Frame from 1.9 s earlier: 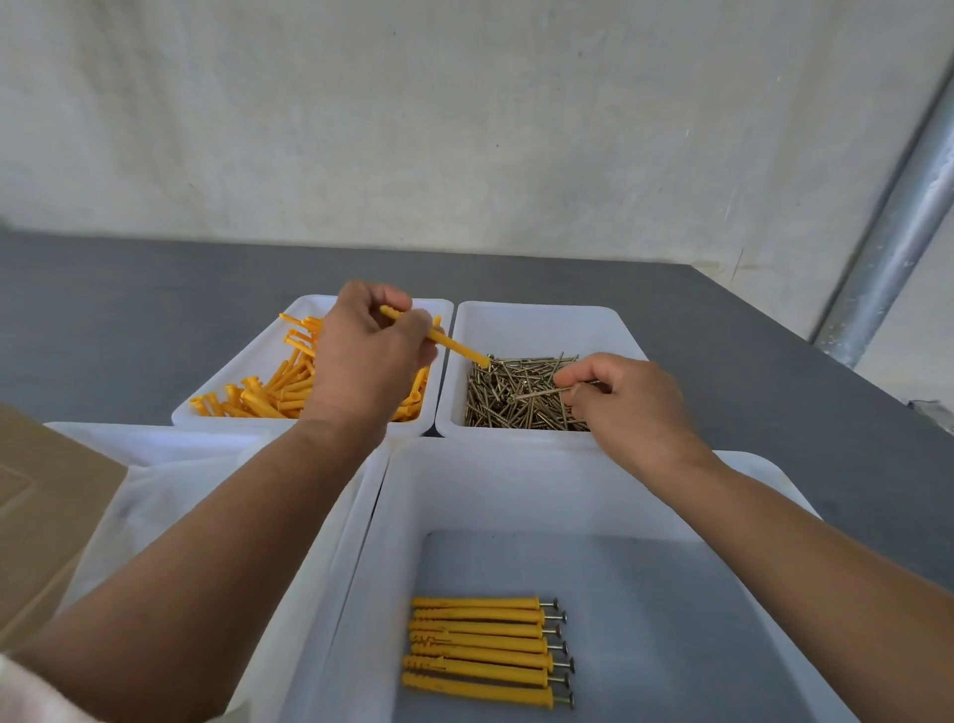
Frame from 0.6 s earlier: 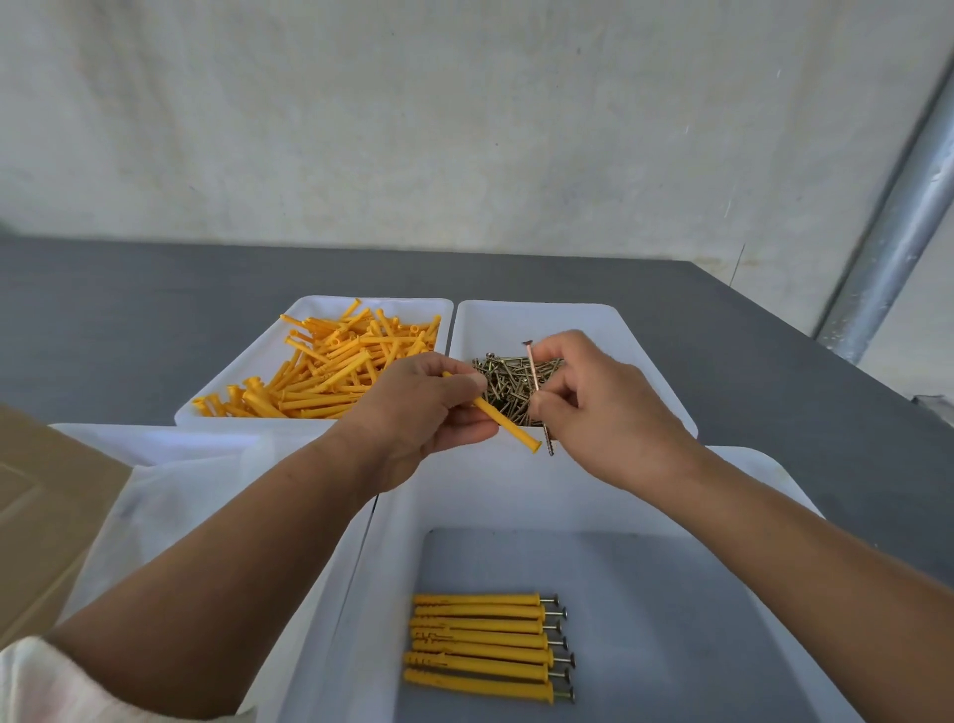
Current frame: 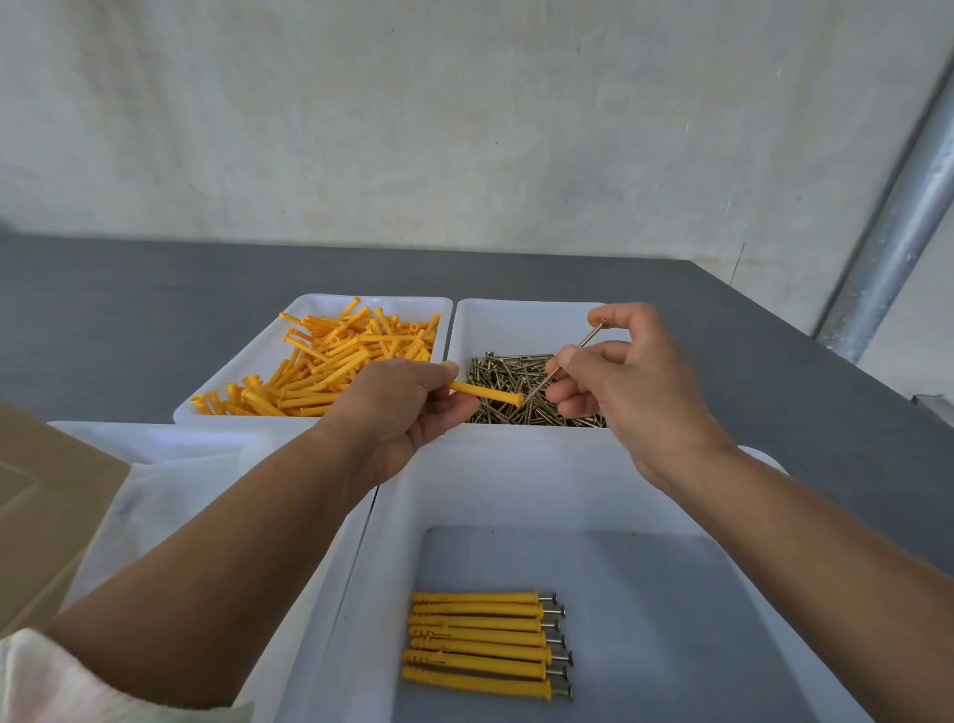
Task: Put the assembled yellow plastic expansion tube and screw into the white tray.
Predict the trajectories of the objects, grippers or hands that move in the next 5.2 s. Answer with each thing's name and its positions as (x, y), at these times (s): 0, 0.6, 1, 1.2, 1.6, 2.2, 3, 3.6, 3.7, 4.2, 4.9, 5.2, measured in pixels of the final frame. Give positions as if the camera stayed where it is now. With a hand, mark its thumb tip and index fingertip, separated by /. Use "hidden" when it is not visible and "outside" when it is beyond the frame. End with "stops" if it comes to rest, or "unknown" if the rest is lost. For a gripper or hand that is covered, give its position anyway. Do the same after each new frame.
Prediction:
yellow plastic expansion tube: (477, 391) (466, 368) (471, 374) (477, 380) (486, 390) (473, 521) (486, 583) stops
long metal screw: (563, 362) (558, 352) (531, 378) (532, 389) hidden hidden (557, 586) stops
left hand: (457, 372)/(455, 377) (443, 357)/(441, 364) (448, 358)/(446, 367) (451, 360)/(449, 367) (458, 360)/(456, 371) (410, 328)/(404, 348) (408, 383)/(380, 424) (418, 386)/(381, 428) (418, 387)/(380, 430) (418, 385)/(372, 425) (370, 366)/(395, 357) (415, 360)/(426, 340)
right hand: (564, 351)/(587, 316) (596, 332)/(588, 334) (547, 373)/(546, 380) (542, 387)/(528, 377) (529, 394)/(514, 395) (527, 521)/(527, 529) (522, 522)/(542, 532) (536, 400)/(567, 454) (532, 401)/(559, 456) (565, 400)/(575, 436) (579, 388)/(566, 373) (580, 364)/(564, 361)

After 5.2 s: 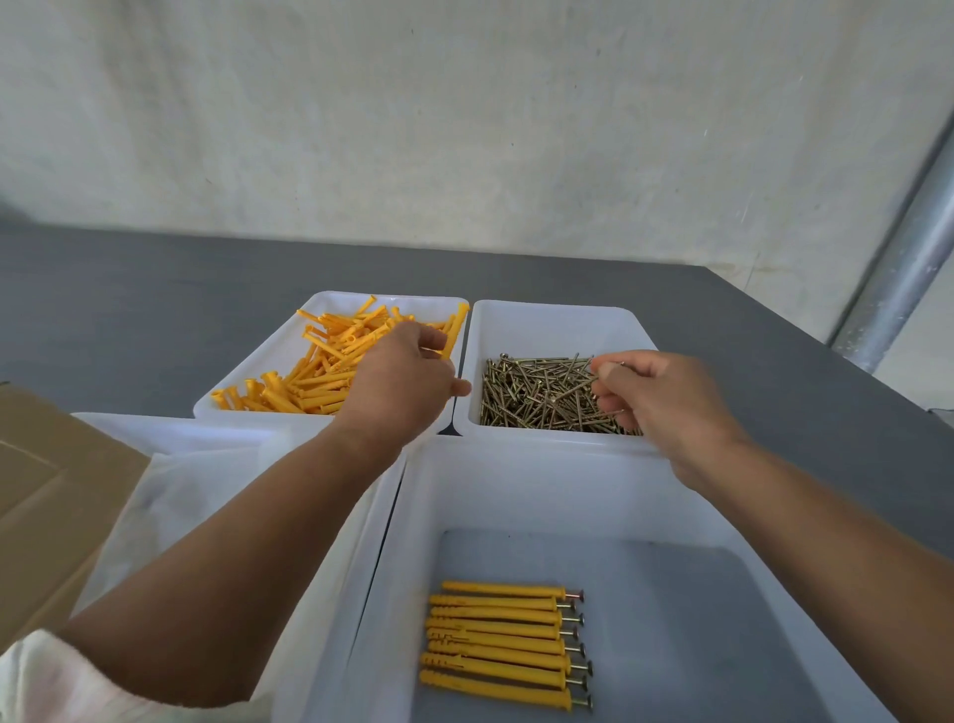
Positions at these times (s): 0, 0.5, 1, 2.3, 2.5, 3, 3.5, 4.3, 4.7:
yellow plastic expansion tube: (452, 337) (499, 394) (501, 390) (517, 412) (523, 421) (514, 511) (513, 568) (521, 577) (521, 577)
long metal screw: (581, 386) (574, 385) (575, 382) (571, 412) hidden hidden hidden (591, 581) (591, 581)
left hand: (436, 361)/(447, 341) (517, 393)/(511, 393) (517, 389)/(512, 390) (505, 414)/(522, 405) (510, 422)/(528, 402) (458, 366)/(474, 379) (429, 381)/(389, 416) (425, 387)/(378, 410) (422, 389)/(381, 422)
right hand: (602, 370)/(586, 366) (599, 335)/(580, 354) (568, 343)/(544, 329) (565, 407)/(527, 401) (532, 418)/(517, 416) (538, 508)/(540, 515) (547, 551)/(545, 553) (514, 443)/(547, 460) (559, 403)/(604, 449)

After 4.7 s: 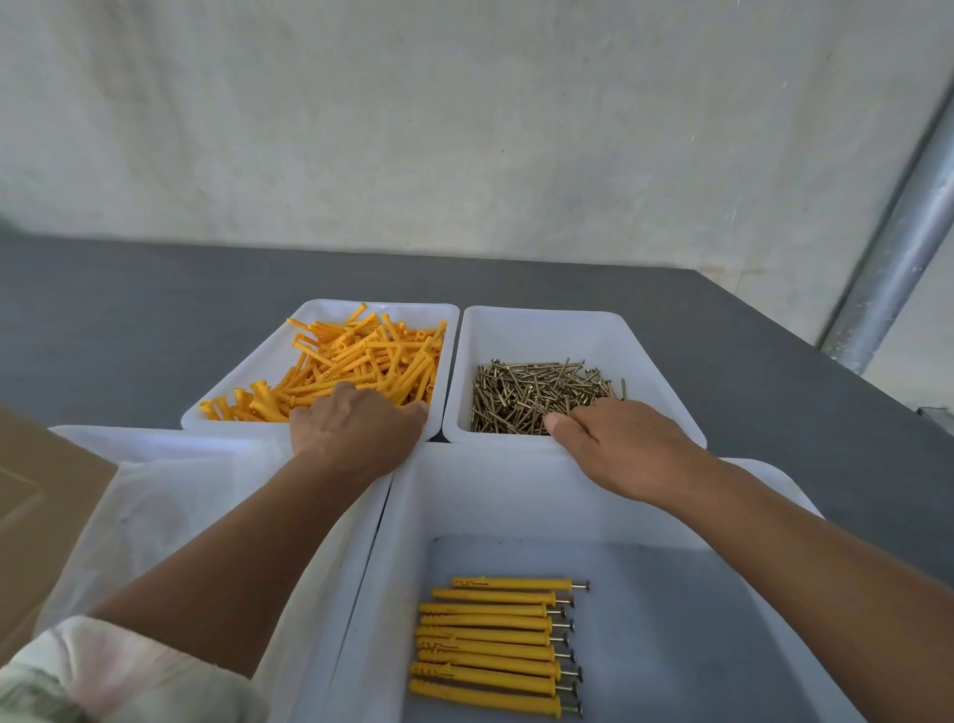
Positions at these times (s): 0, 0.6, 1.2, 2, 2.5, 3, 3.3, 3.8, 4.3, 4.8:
yellow plastic expansion tube: hidden hidden (463, 359) (474, 383) (480, 380) (510, 400) (504, 395) (473, 386) (481, 401) (497, 411)
long metal screw: hidden hidden hidden (541, 366) (523, 364) (548, 357) (575, 349) (565, 377) (553, 392) (556, 409)
left hand: (412, 396)/(371, 430) (416, 384)/(389, 386) (461, 386)/(481, 375) (474, 403)/(492, 394) (506, 388)/(503, 397) (516, 395)/(525, 412) (491, 419)/(512, 408) (437, 397)/(480, 387) (442, 396)/(488, 396) (460, 405)/(503, 410)
right hand: (548, 408)/(593, 454) (547, 409)/(588, 460) (545, 407)/(593, 461) (569, 371)/(559, 382) (564, 346)/(544, 325) (524, 376)/(522, 396) (561, 354)/(555, 373) (582, 371)/(559, 376) (574, 375)/(547, 378) (555, 399)/(527, 395)

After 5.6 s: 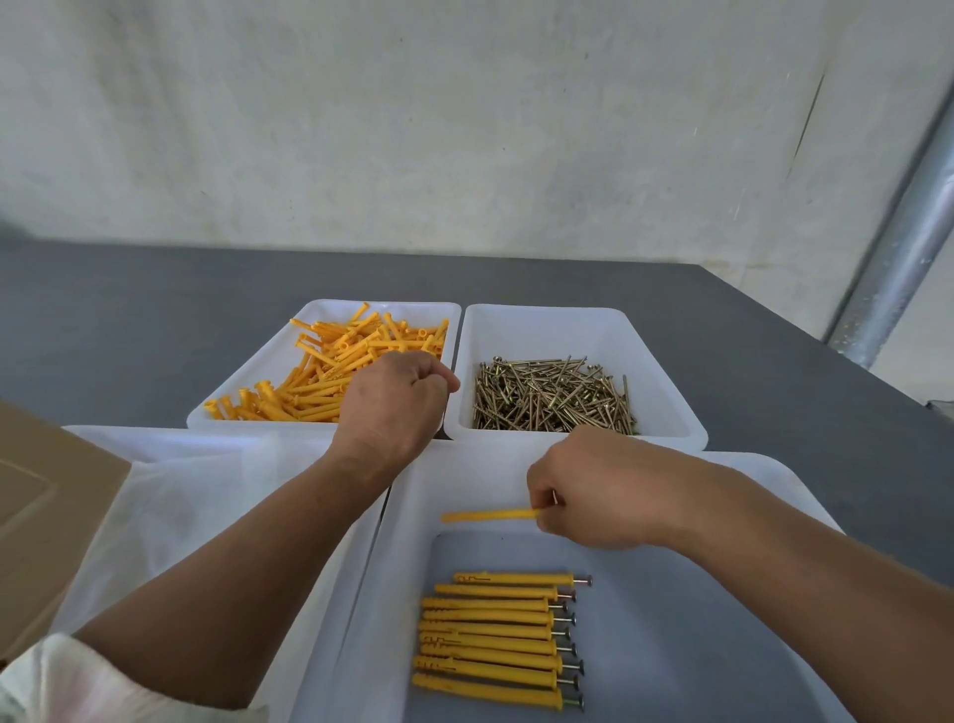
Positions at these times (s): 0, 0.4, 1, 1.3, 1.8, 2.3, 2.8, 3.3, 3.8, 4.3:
yellow plastic expansion tube: (502, 514) (500, 565) (499, 565) (489, 565) stops
yellow plastic expansion tube: hidden hidden hidden hidden hidden hidden hidden (403, 348) (444, 364) (443, 371)
long metal screw: hidden hidden hidden hidden hidden hidden hidden (527, 360) (504, 398) (507, 420)
left hand: (423, 379)/(462, 382) (415, 382)/(451, 386) (389, 388)/(423, 388) (386, 383)/(414, 386) (403, 402)/(410, 407) (404, 406)/(401, 397) (400, 402)/(416, 401) (408, 341)/(410, 330) (433, 337)/(442, 344) (427, 348)/(419, 339)
right hand: (539, 503)/(538, 510) (551, 548)/(552, 550) (599, 574)/(572, 557) (594, 573)/(566, 556) (579, 390)/(560, 396) (560, 408)/(542, 391) (540, 407)/(525, 418) (537, 371)/(514, 362) (524, 404)/(508, 420) (523, 421)/(502, 431)

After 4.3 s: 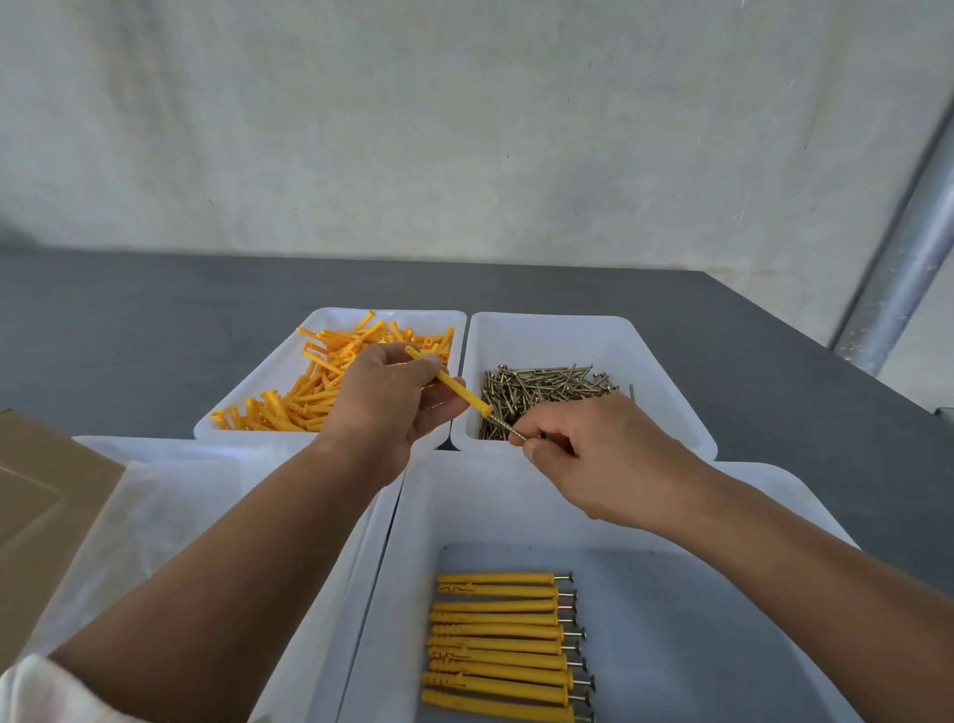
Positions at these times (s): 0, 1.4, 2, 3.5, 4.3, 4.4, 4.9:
yellow plastic expansion tube: (450, 382) (501, 531) (493, 568) (489, 628) stops
long metal screw: (514, 431) hidden hidden hidden (570, 623) stops
row of yellow tubes with screws: (501, 663) (501, 663) (501, 663) (499, 689) (498, 664) (498, 664) hidden
left hand: (434, 358)/(426, 349) (459, 370)/(445, 368) (447, 375)/(435, 369) (414, 390)/(424, 381) (438, 397)/(415, 442) (437, 399)/(413, 442) (359, 359)/(354, 364)
right hand: (531, 433)/(509, 443) (529, 518)/(516, 525) (535, 547)/(527, 553) (506, 602)/(470, 604) (557, 410)/(603, 467) (559, 407)/(603, 466) (564, 406)/(563, 442)

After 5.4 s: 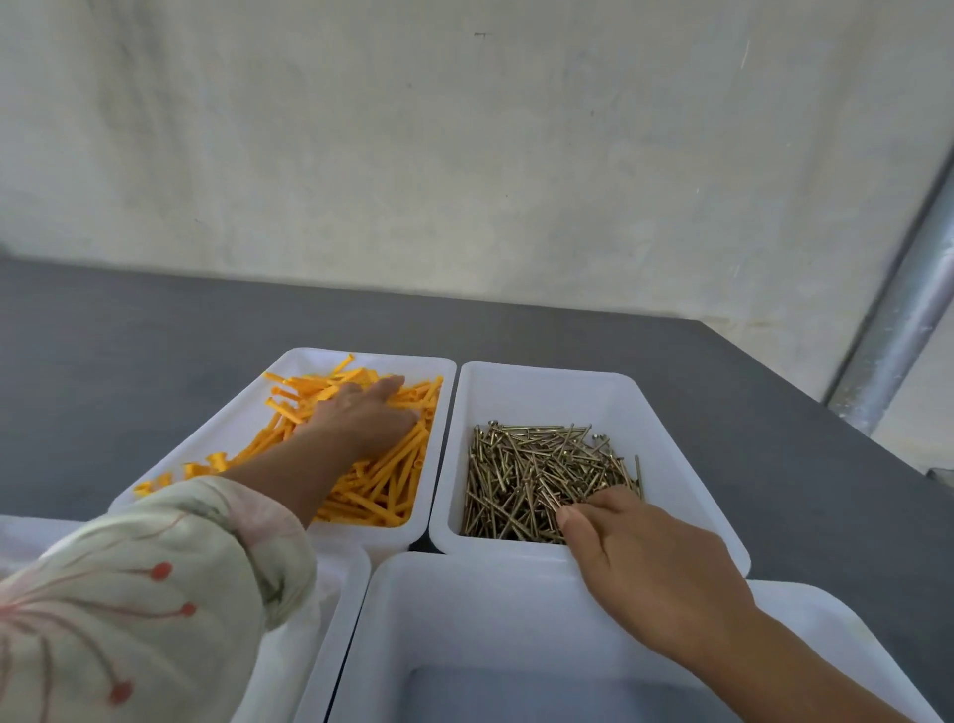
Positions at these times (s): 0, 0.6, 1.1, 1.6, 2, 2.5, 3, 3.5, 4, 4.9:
yellow plastic expansion tube: hidden hidden hidden (387, 484) (420, 545) (421, 554) (421, 550) (446, 577) (471, 571) (523, 585)
long metal screw: hidden hidden hidden hidden (512, 454) (522, 478) (534, 505) (537, 485) (555, 520) hidden
left hand: (417, 409)/(398, 379) (413, 465)/(406, 461) (403, 377)/(395, 346) (436, 439)/(431, 422) (502, 457)/(499, 476) (482, 476)/(485, 505) (471, 475)/(485, 494) (469, 490)/(541, 503) (509, 525)/(541, 546) (520, 587)/(533, 556)
right hand: (568, 499)/(559, 529) (567, 499)/(565, 550) (570, 501)/(565, 545) (568, 500)/(561, 478) (524, 516)/(496, 468) (514, 541)/(448, 514) (517, 505)/(516, 519) (572, 468)/(565, 509) (583, 507)/(569, 532) (538, 569)/(523, 578)

